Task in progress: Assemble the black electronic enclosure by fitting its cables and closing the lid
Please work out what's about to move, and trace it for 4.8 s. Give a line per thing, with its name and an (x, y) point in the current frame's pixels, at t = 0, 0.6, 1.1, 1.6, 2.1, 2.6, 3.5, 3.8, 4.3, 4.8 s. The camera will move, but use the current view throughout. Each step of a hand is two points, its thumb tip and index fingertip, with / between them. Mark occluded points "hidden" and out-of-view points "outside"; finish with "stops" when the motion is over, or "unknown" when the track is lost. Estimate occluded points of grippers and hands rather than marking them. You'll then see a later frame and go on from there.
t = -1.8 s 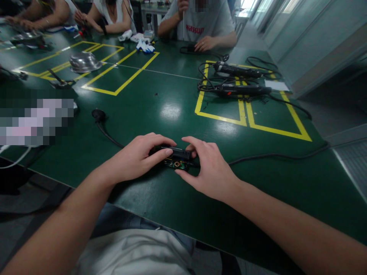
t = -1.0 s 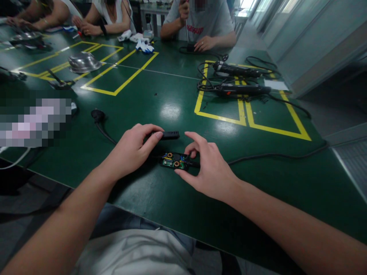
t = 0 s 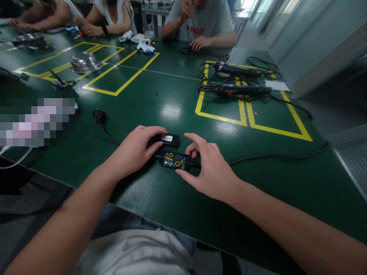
black enclosure lid with white label: (167, 139) (167, 139) (167, 138) (167, 138) (167, 138) (167, 138) (167, 138) (167, 138) (167, 138) (160, 144)
left hand: (162, 143)/(167, 134) (162, 140)/(164, 137) (164, 156)/(160, 159) (161, 154)/(159, 155) (161, 155)/(159, 157) (161, 155)/(158, 156) (156, 152)/(161, 155) (157, 153)/(159, 157) (151, 147)/(163, 140) (149, 145)/(160, 139)
right hand: (180, 168)/(181, 137) (180, 168)/(180, 146) (184, 163)/(182, 160) (184, 161)/(182, 156) (187, 162)/(185, 163) (186, 161)/(186, 162) (191, 160)/(189, 164) stops

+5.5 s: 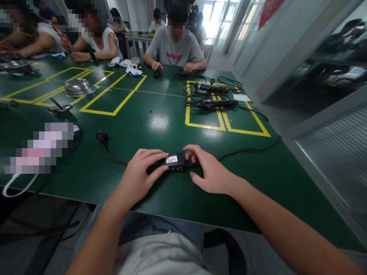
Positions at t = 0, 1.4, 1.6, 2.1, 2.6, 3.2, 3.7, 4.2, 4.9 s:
black enclosure lid with white label: (173, 160) (175, 164) (174, 165) (175, 163) (176, 157) (168, 150) (163, 142) stops
black corded enclosure base with circuit board: (175, 167) (175, 168) (175, 168) (174, 167) (176, 162) (170, 158) stops
left hand: (165, 164)/(168, 156) (166, 171)/(171, 154) (166, 170)/(173, 161) (189, 135)/(187, 132) (178, 152)/(179, 148) (167, 156)/(171, 151) (161, 145)/(162, 141) (161, 159)/(150, 160) (162, 159)/(153, 163)
right hand: (191, 174)/(182, 153) (181, 172)/(181, 165) (180, 172)/(181, 164) (179, 171)/(180, 163) (176, 168)/(178, 161) (170, 165)/(175, 152) (174, 160)/(179, 153) (177, 150)/(186, 160) (176, 158)/(187, 165)

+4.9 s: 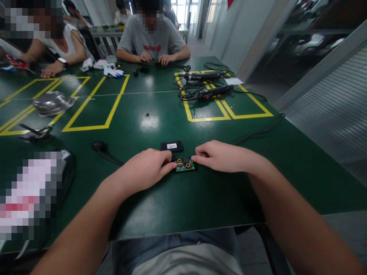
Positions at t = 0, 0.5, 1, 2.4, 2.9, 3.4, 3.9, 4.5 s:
black enclosure lid with white label: (172, 147) (172, 147) (172, 147) (172, 146) (181, 161) stops
left hand: (174, 165)/(165, 172) (169, 166)/(163, 174) (167, 166)/(161, 170) (168, 149)/(172, 140) (175, 168)/(183, 158) (175, 170)/(181, 160) stops
right hand: (189, 160)/(204, 165) (196, 164)/(203, 164) (196, 165)/(199, 164) (195, 165)/(196, 163) (200, 169)/(187, 152) (189, 172)/(188, 161) stops

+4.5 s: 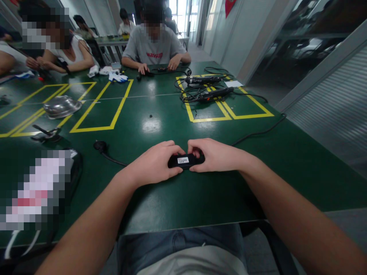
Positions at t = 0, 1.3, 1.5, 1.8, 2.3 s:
black enclosure lid with white label: (183, 160) (182, 160) (174, 144) stops
left hand: (178, 170)/(183, 160) (180, 167)/(185, 157) (173, 153)/(176, 143) (170, 152)/(172, 142) (173, 170)/(168, 166)

